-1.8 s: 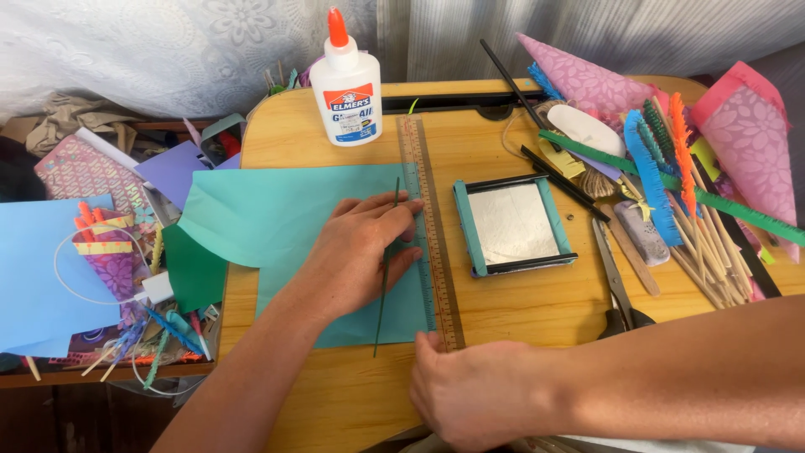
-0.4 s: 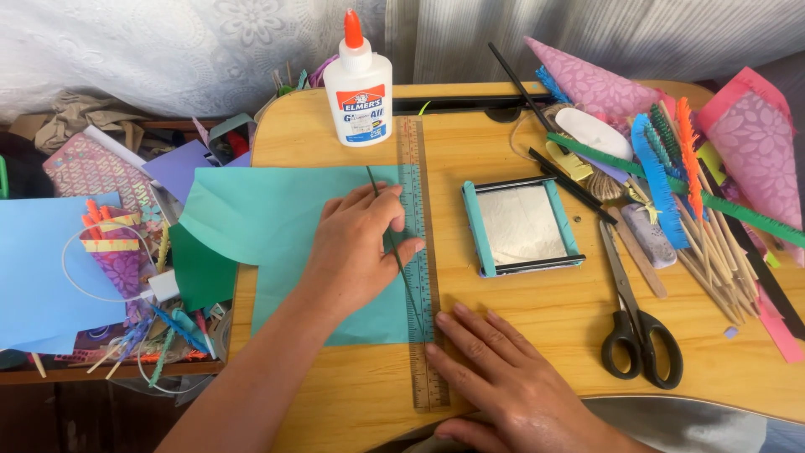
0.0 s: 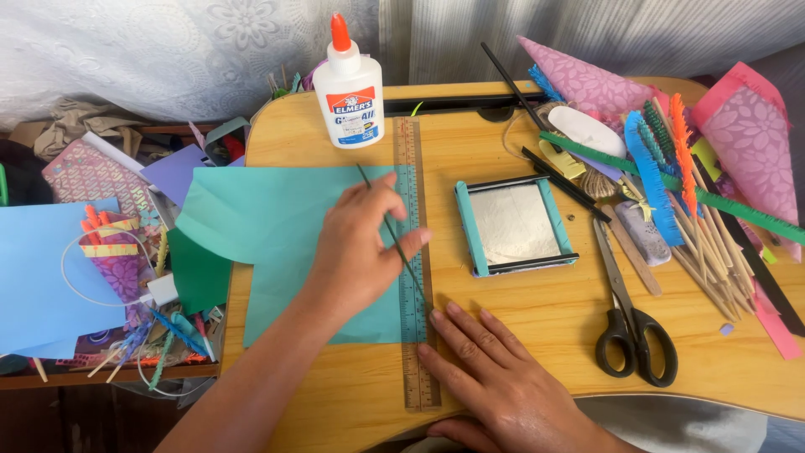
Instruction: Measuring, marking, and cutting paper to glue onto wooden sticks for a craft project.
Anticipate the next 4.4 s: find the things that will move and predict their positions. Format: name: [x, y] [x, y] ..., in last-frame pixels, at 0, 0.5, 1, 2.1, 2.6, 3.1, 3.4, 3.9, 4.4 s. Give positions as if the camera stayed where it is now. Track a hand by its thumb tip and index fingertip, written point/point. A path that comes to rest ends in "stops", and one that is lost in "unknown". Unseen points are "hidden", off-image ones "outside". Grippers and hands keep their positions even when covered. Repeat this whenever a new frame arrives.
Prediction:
transparent ruler: [414, 258] [415, 258] [420, 258] [427, 247] [426, 258] stops
thin dark green stick: [392, 237] [338, 230] [342, 232] [394, 257] [375, 257] [377, 264] [378, 265] [381, 264] [387, 274]
left hand: [423, 236]/[396, 224] [381, 207]/[383, 224] [386, 208]/[383, 231] [412, 239]/[396, 241] [394, 249]/[372, 241] [395, 265]/[374, 251] [395, 265]/[374, 251] [397, 262]/[378, 249] [407, 280]/[388, 259]
right hand: [423, 430]/[419, 348] [426, 431]/[422, 348] [428, 430]/[424, 351] [428, 427]/[425, 350] outside/[421, 332] [426, 450]/[417, 330] [425, 444]/[418, 332] [424, 439]/[417, 330] [435, 446]/[426, 330]

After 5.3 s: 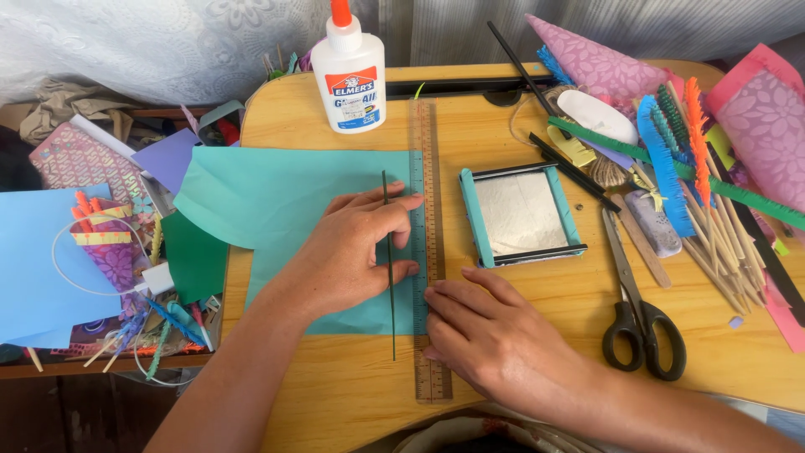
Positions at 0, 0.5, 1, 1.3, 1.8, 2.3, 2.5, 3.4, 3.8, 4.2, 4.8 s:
right hand: [422, 345]/[441, 326] [436, 326]/[429, 198] [426, 311]/[418, 184] [427, 310]/[420, 182] [428, 311]/[420, 182] stops

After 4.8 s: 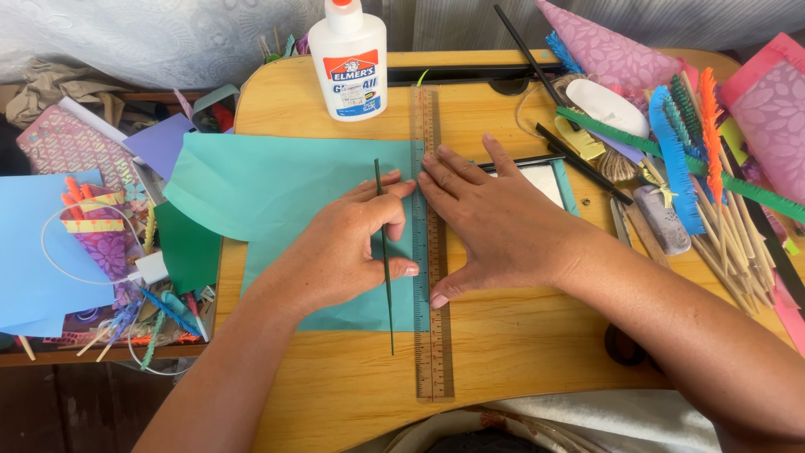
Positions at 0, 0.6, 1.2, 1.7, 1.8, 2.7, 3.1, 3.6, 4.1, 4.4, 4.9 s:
thin dark green stick: [385, 255] [304, 172] [357, 158] [365, 159] [365, 160] [379, 403] [389, 236] [317, 168] [369, 121] [344, 116] [344, 148]
left hand: [414, 274]/[384, 248] [358, 134]/[389, 148] [397, 145]/[404, 146] [397, 146]/[399, 149] [397, 148]/[400, 151] [395, 347]/[380, 368] [391, 261]/[332, 294] [338, 203]/[351, 161] [383, 111]/[368, 150] [382, 156]/[380, 164] [394, 144]/[397, 144]

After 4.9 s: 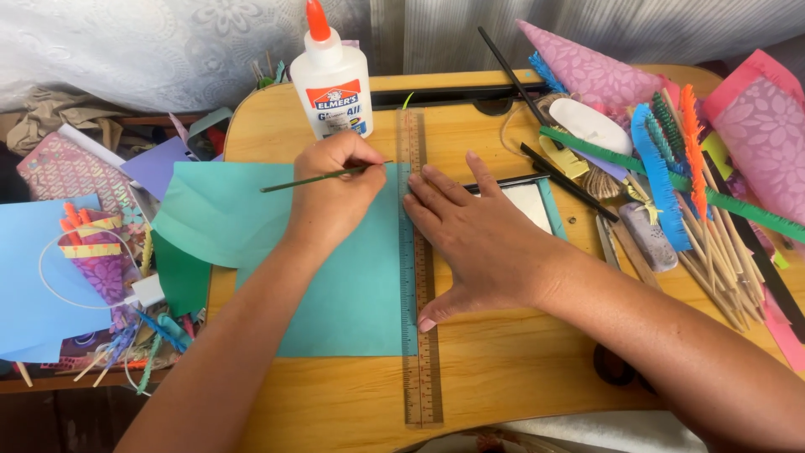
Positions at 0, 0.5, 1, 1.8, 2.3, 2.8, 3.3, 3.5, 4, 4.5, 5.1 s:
teal paper sheet: [277, 242] [277, 242] [277, 242] [277, 242] [277, 242] [277, 242] [298, 271] [286, 274] [269, 277] [411, 49] [750, 14]
thin dark green stick: [327, 176] [341, 184] [373, 221] [384, 385] [393, 364] [400, 343] stops
black-handled scissors: [610, 252] [610, 252] [610, 252] [610, 252] [610, 252] [610, 252] [610, 252] [610, 252] [610, 252] [610, 252] [607, 302]
left hand: [379, 169]/[380, 169] [381, 169]/[387, 171] [386, 187]/[392, 188] [397, 325]/[393, 335] [398, 396]/[388, 418] [360, 272]/[313, 238] [241, 189]/[215, 183] [205, 163]/[200, 180] [188, 199]/[189, 206] unknown
right hand: [421, 335]/[406, 196] [420, 334]/[407, 196] [421, 336]/[404, 195] [420, 336]/[407, 198] [421, 337]/[407, 198] [425, 336]/[409, 198] [423, 334]/[406, 192] [405, 295]/[398, 185] [434, 188]/[418, 178] [514, 150]/[506, 105] [763, 134]/[783, 97]

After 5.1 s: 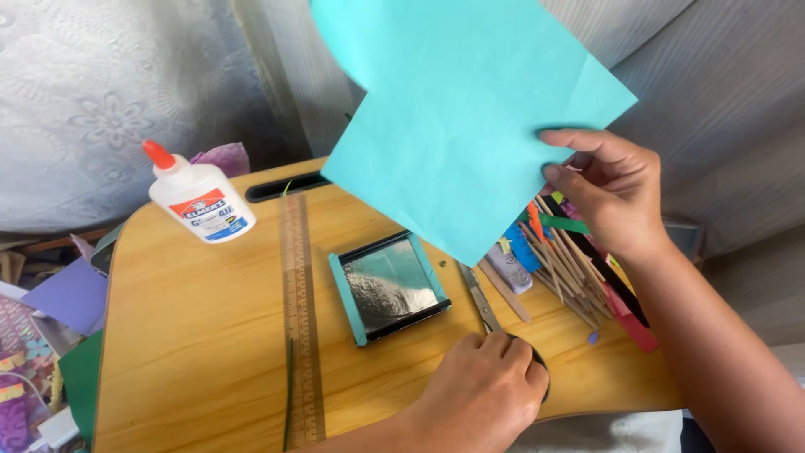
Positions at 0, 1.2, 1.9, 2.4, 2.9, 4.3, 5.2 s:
teal paper sheet: [465, 107] [467, 156] [478, 146] [526, 120] [509, 129] [500, 143] [512, 139]
black-handled scissors: [493, 327] [464, 354] [464, 375] [441, 333] [426, 323] stops
left hand: [517, 388]/[522, 376] [441, 367]/[435, 386] [438, 404]/[426, 380] [433, 379]/[429, 355] [412, 372]/[412, 322] [422, 366]/[418, 305] [424, 362]/[425, 318]
right hand: [547, 171]/[546, 144] [509, 191]/[507, 163] [517, 197]/[514, 167] [517, 217]/[534, 147] [505, 237]/[522, 167] [496, 262]/[515, 186] [497, 263]/[518, 187]

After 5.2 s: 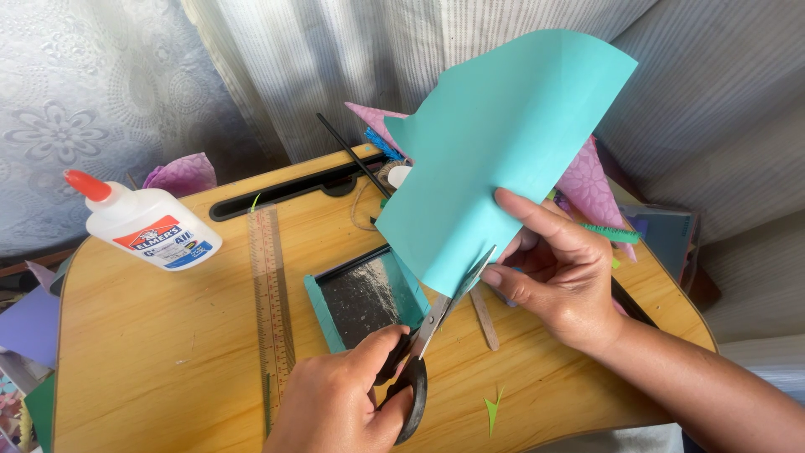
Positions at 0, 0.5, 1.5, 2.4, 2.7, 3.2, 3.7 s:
teal paper sheet: [497, 154] [497, 155] [469, 154] [473, 180] [410, 147] [217, 118] [254, 127]
black-handled scissors: [419, 342] [420, 345] [429, 356] [422, 370] [420, 365] [377, 333] [378, 327]
left hand: [412, 390]/[412, 341] [412, 392]/[410, 347] [416, 396]/[424, 346] [410, 394]/[417, 326] [416, 379]/[395, 338] [374, 337]/[339, 351] [369, 333]/[338, 351]
right hand: [487, 279]/[506, 195] [491, 276]/[507, 194] [496, 294]/[505, 197] [506, 290]/[509, 196] [490, 283]/[478, 195] [405, 238]/[337, 171] [397, 235]/[339, 168]

